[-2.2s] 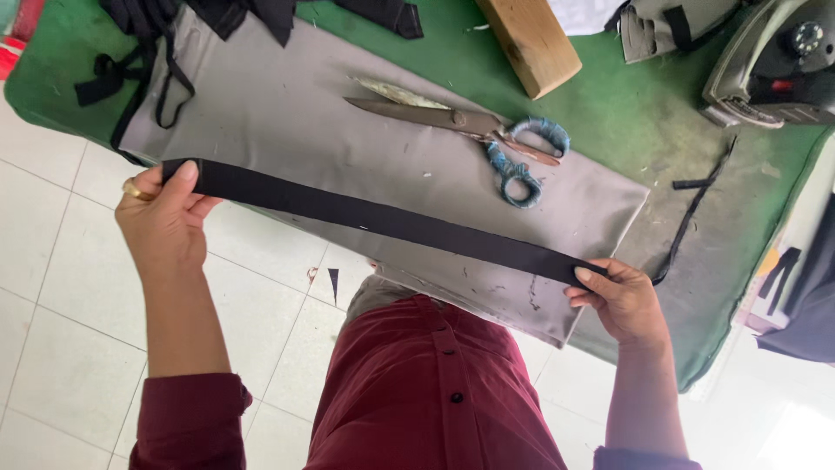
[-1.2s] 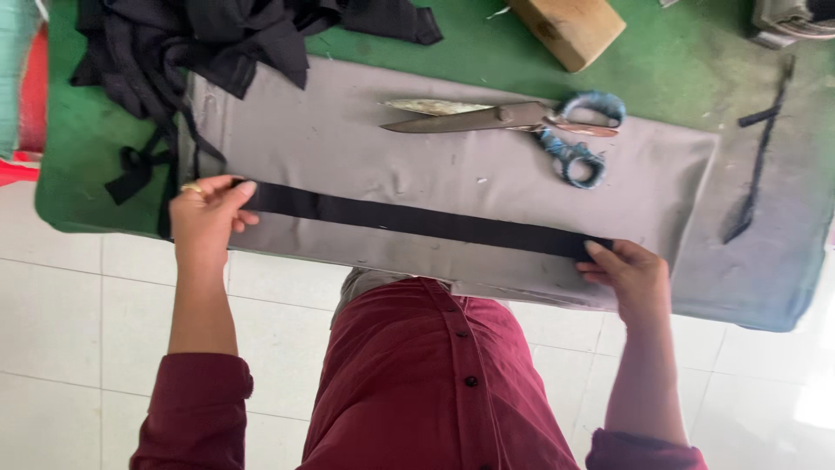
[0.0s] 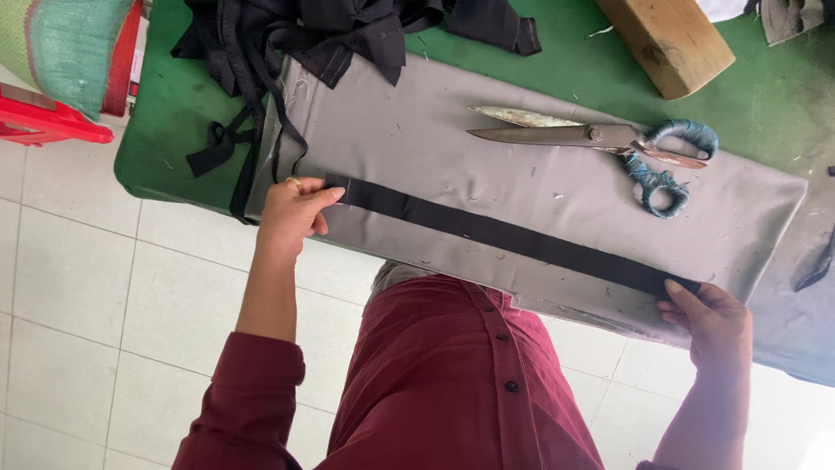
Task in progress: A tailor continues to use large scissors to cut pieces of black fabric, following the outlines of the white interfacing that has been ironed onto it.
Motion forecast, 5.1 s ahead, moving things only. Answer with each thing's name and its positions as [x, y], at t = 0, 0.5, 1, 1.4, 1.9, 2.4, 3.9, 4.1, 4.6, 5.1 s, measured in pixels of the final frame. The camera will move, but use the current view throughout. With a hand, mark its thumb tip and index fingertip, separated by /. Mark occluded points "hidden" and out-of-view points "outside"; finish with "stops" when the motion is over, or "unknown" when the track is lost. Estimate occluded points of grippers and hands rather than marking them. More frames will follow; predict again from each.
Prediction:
long narrow black fabric strip: [506, 236] [496, 236] [510, 240] [510, 241] [491, 235] [482, 234] [508, 246] stops
large scissors with blue-wrapped handles: [611, 137] [611, 137] [611, 137] [611, 137] [611, 137] [611, 137] [760, 254] [774, 301] [727, 307] [727, 313]
left hand: [341, 195]/[330, 191] [332, 190]/[324, 195] [345, 188]/[336, 205] [343, 190]/[335, 189] [331, 186]/[320, 184] [330, 188]/[316, 188] [674, 301]/[651, 299] [660, 299]/[654, 304] [671, 308]/[671, 302] [672, 309]/[670, 301]
right hand: [670, 290]/[678, 301] [667, 294]/[680, 309] [677, 296]/[683, 320] [672, 298]/[680, 320] [661, 296]/[683, 326] [654, 300]/[677, 316] [834, 302]/[794, 284] outside/[821, 329] [793, 349]/[807, 336] [807, 352]/[776, 341]

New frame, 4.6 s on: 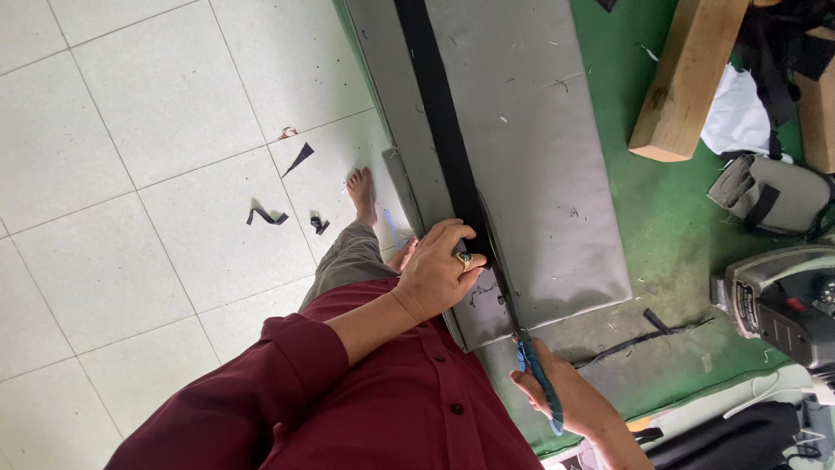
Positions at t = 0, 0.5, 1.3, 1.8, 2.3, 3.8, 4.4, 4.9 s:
long narrow black fabric strip: [434, 91] [433, 93] [436, 100] [439, 101] [437, 102] [431, 79] stops
large scissors with blue-wrapped handles: [510, 311] [508, 307] [502, 280] [498, 264] [492, 237] [479, 189] [471, 166] [464, 145]
left hand: [480, 270]/[485, 266] [480, 272]/[485, 266] [479, 278]/[486, 277] [479, 283]/[486, 281] [481, 288]/[483, 283] [449, 173]/[449, 168] [444, 176]/[454, 168] [439, 183]/[443, 181]
right hand: [513, 379]/[528, 382] [521, 379]/[510, 365] [509, 351]/[495, 340] [503, 330]/[492, 321] [494, 302]/[498, 306] [486, 267]/[475, 259] [482, 243]/[471, 242] [477, 220]/[463, 218]

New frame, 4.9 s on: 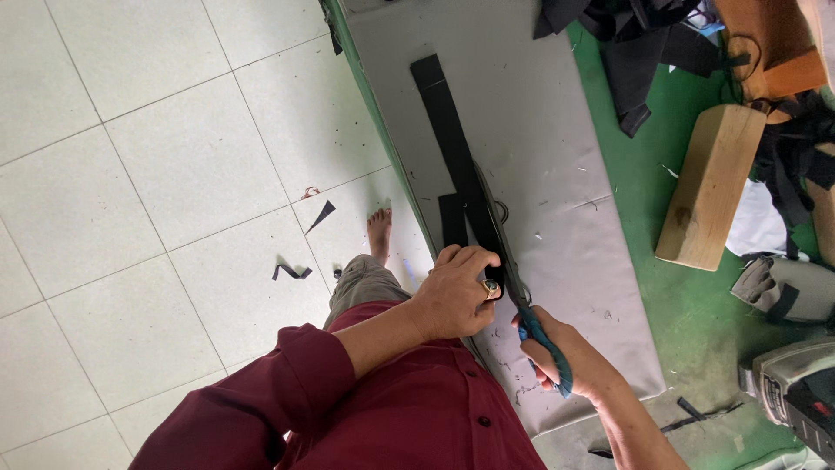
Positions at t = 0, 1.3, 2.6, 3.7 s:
long narrow black fabric strip: [475, 205] [475, 222] [470, 203] [465, 193]
large scissors with blue-wrapped handles: [514, 282] [510, 268] [490, 226] [479, 188]
left hand: [489, 309]/[491, 303] [465, 201]/[463, 179] [456, 153]/[442, 104] [453, 153]/[439, 103]
right hand: [529, 350]/[512, 340] [532, 341]/[515, 332] [495, 299]/[500, 298] [484, 263]/[490, 262]

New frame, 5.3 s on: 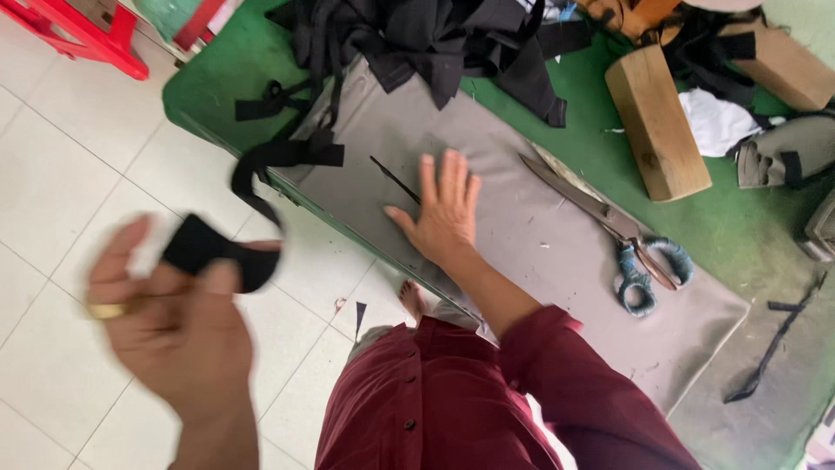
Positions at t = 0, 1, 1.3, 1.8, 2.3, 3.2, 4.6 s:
long narrow black fabric strip: [248, 189] [416, 220] [445, 219] [466, 200] [492, 209] [594, 257] outside
thin black fabric offcut: [779, 337] [779, 337] [821, 316] [775, 385] hidden hidden hidden
left hand: [210, 273]/[123, 240] [430, 205]/[423, 167] [471, 206]/[467, 169] [495, 179]/[490, 146] [506, 205]/[512, 179] [471, 271]/[464, 272] outside
right hand: [390, 216]/[427, 165] [679, 386]/[672, 368] [776, 339]/[808, 332] [722, 408]/[741, 391] [704, 334]/[712, 329] [771, 254]/[796, 262] [613, 200]/[630, 185]

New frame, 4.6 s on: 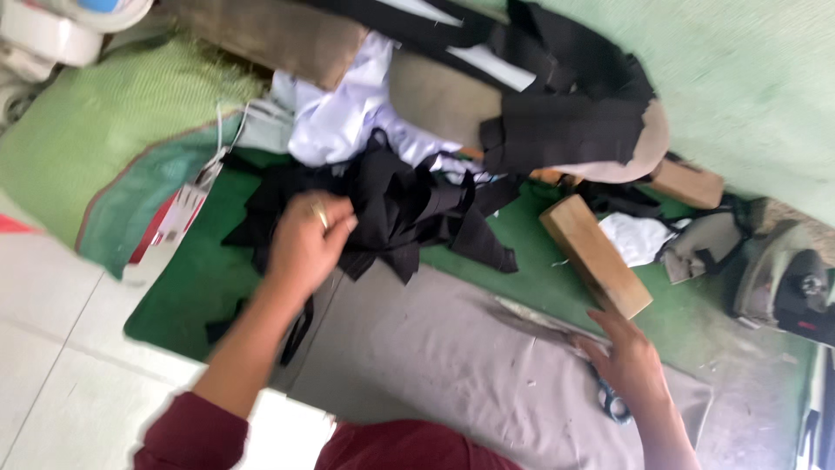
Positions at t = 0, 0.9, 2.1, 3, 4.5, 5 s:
large scissors with blue-wrapped handles: [584, 343] [734, 431] outside stops
wide tapered black fabric piece: hidden hidden hidden hidden [557, 434] outside
left hand: [352, 224]/[348, 221] [430, 394]/[408, 354] [424, 359]/[419, 329] [346, 262]/[338, 259] [500, 381]/[506, 360] [516, 399]/[529, 368]
right hand: [581, 340]/[591, 317] [727, 450]/[745, 442] outside [525, 369]/[556, 337] [616, 468]/[615, 458] outside

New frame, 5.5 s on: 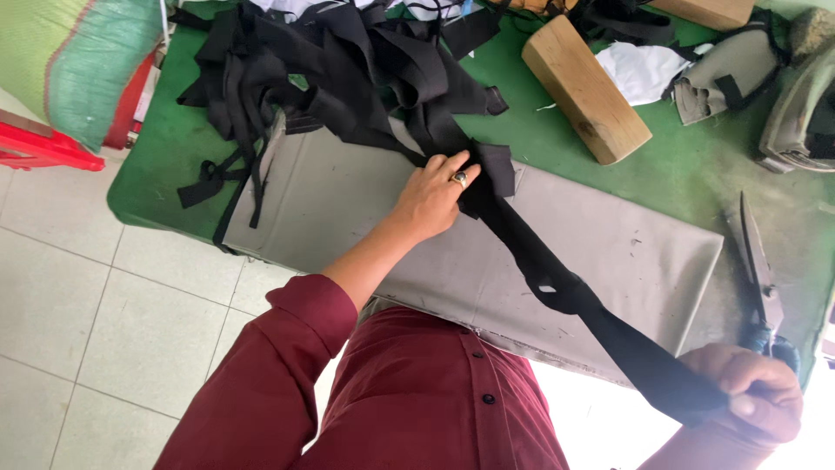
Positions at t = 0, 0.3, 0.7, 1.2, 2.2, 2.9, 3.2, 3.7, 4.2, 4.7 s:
wide tapered black fabric piece: [600, 324] [619, 312] [571, 257] [555, 279] [551, 274] [586, 282] [517, 281] [498, 266] [537, 275] [496, 260]
tangled bunch of black fabric scraps: [333, 76] [330, 77] [336, 66] [350, 86] [312, 113] [313, 109] [313, 109] [314, 108] [352, 137] [363, 139]
left hand: [452, 201]/[477, 172] [469, 178]/[464, 183] [335, 110]/[350, 103] [493, 245]/[501, 227] [262, 170]/[254, 147] [413, 262]/[406, 261] [360, 272]/[352, 273] [350, 197]/[331, 177] [449, 205]/[446, 217] [422, 194]/[401, 196]
right hand: [738, 408]/[726, 400] [736, 352]/[731, 336] [637, 304]/[639, 303] [606, 304]/[608, 299] [690, 344]/[697, 337] [730, 368]/[722, 327] [647, 285]/[649, 290] [598, 269]/[612, 282] [600, 268]/[612, 268] [537, 248]/[543, 241]

